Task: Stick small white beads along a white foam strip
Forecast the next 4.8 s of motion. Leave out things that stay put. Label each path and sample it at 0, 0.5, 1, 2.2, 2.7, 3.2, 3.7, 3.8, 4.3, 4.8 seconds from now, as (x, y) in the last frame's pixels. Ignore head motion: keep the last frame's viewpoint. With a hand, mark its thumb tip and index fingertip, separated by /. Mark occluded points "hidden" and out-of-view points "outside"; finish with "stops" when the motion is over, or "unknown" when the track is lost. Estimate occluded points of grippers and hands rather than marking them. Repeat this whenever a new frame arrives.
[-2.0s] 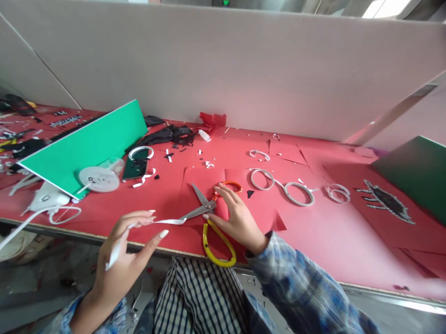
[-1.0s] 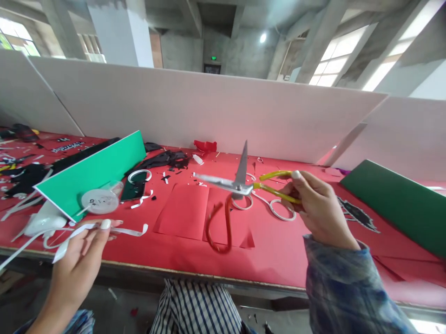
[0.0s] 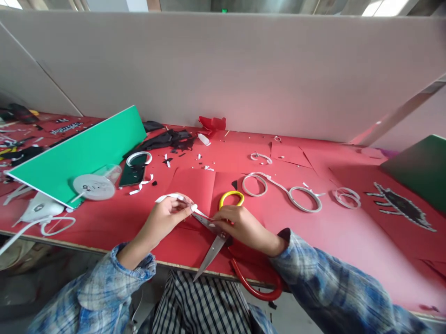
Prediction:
long white tape strip: (190, 205) (193, 217) (196, 214) (184, 203) (182, 199) (179, 200) (186, 204) (189, 209) (204, 239) (194, 251)
left hand: (195, 207)/(190, 204) (202, 218)/(196, 220) (200, 214)/(196, 215) (185, 203)/(190, 202) (180, 197)/(183, 196) (177, 196)/(179, 199) (179, 195)/(182, 198) (182, 206)/(186, 203) (203, 263)/(214, 247) (175, 280)/(193, 258)
right hand: (214, 220)/(211, 222) (226, 220)/(212, 209) (214, 241)/(211, 238) (195, 234)/(197, 225) (194, 235)/(192, 220) (199, 228)/(198, 225) (212, 262)/(210, 229) (213, 262)/(213, 212) (214, 250)/(213, 207) (220, 249)/(214, 205)

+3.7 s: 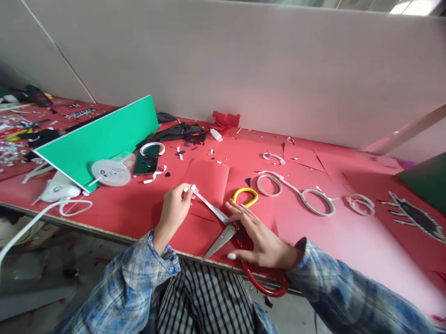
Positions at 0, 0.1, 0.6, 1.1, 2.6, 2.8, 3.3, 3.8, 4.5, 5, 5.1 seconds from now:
long white tape strip: (199, 196) (204, 201) (221, 231) (216, 241) (217, 207) (213, 204) (214, 203) (211, 204) (204, 202) stops
left hand: (194, 187)/(195, 190) (197, 197)/(201, 195) (221, 254)/(232, 239) (195, 267)/(218, 247) (211, 204)/(227, 175) (209, 196)/(212, 179) (215, 199)/(208, 202) (207, 199)/(205, 200) (201, 198)/(200, 198) stops
right hand: (226, 254)/(224, 222) (226, 254)/(227, 206) (227, 243)/(227, 201) (236, 242)/(231, 199) (224, 205)/(223, 209) (226, 206)/(228, 209) (229, 207)/(224, 208) (224, 221)/(216, 213) (219, 214)/(212, 212) stops

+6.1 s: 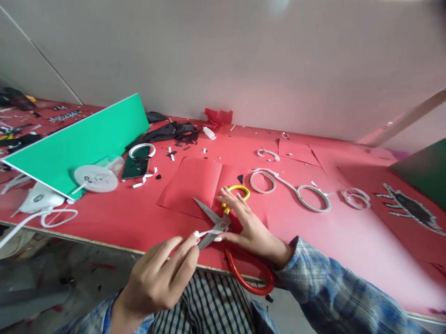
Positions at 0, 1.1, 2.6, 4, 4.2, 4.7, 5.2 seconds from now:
long white tape strip: (203, 234) (204, 209) (204, 208) (202, 207) (204, 209) (205, 209) (211, 230)
left hand: (188, 256)/(199, 252) (202, 204)/(199, 205) (206, 205)/(193, 189) (195, 195)/(196, 184) (200, 200)/(197, 187) (197, 207)/(201, 211) (192, 241)/(197, 235)
right hand: (215, 239)/(215, 199) (223, 229)/(210, 225) (211, 245)/(209, 206) (213, 241)/(213, 219) (213, 240)/(212, 218) (211, 241)/(214, 219) (213, 244)/(212, 212)

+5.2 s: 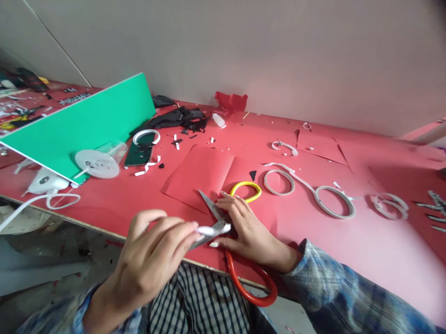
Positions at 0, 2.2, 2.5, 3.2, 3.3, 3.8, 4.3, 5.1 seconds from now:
thin white tape roll: (279, 182) (279, 182) (279, 182) (279, 182) (279, 182) (282, 182) (272, 152) (251, 165)
right hand: (212, 243)/(213, 208) outside unknown

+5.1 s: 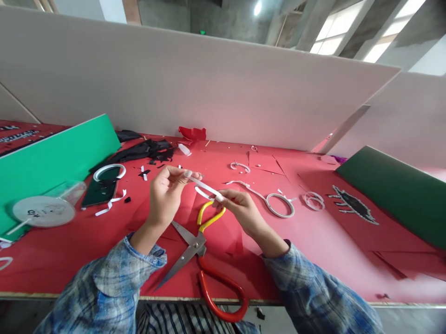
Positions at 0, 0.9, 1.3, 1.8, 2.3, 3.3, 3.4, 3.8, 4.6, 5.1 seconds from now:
thin white tape roll: (208, 189) (218, 183) (218, 184) (226, 184) (229, 179) (252, 182) (244, 188) stops
short white tape strip: hidden (216, 215) (211, 214) (221, 217) (227, 213) (163, 216) (171, 218) (173, 220) (171, 220) (168, 216)
left hand: (191, 170)/(186, 175) (201, 282)/(228, 271) (188, 275)/(218, 262) (211, 297)/(230, 276) (225, 285)/(238, 272) (170, 216)/(155, 199) (177, 217)/(164, 202) (179, 219)/(168, 205) (177, 218)/(166, 207) (171, 214)/(163, 205)
right hand: (217, 196)/(213, 201) (224, 196)/(214, 193) (224, 196)/(218, 198) (227, 198)/(220, 200) (229, 192)/(222, 194) (235, 182)/(233, 164) (222, 194)/(219, 176) (201, 223)/(191, 212) (192, 264)/(184, 246) (188, 262)/(180, 243)

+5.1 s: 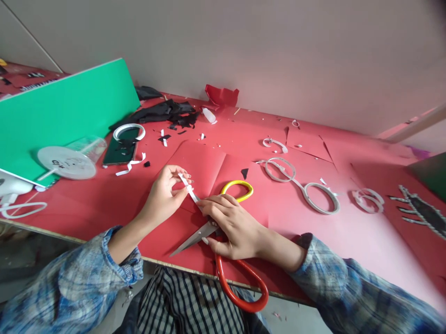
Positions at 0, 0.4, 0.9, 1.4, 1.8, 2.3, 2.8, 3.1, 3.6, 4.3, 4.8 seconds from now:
scissors with red and yellow handles: (213, 225) (212, 224) (205, 219) (201, 215) stops
short white tape strip: (189, 188) (186, 188) (188, 184) (188, 181) (188, 202) (174, 202) (193, 179) (193, 179) (190, 177) (181, 195) (192, 181)
left hand: (192, 187)/(184, 175) (189, 180)/(180, 175) (185, 176)/(181, 172) (186, 173)/(184, 170) (178, 221)/(186, 215) (172, 198)/(161, 189) (198, 178)/(191, 161) (197, 181)/(191, 165) (193, 179)/(188, 167) (185, 196)/(171, 178) (197, 183)/(196, 173)
right hand: (208, 240)/(200, 219) (199, 235)/(196, 214) (191, 234)/(191, 196) (185, 216)/(191, 189) (184, 219)/(195, 171) (188, 223)/(196, 175) (212, 193)/(203, 183) (207, 206)/(197, 198) (198, 206)/(194, 195) (192, 207)/(199, 173) (204, 203)/(198, 191)

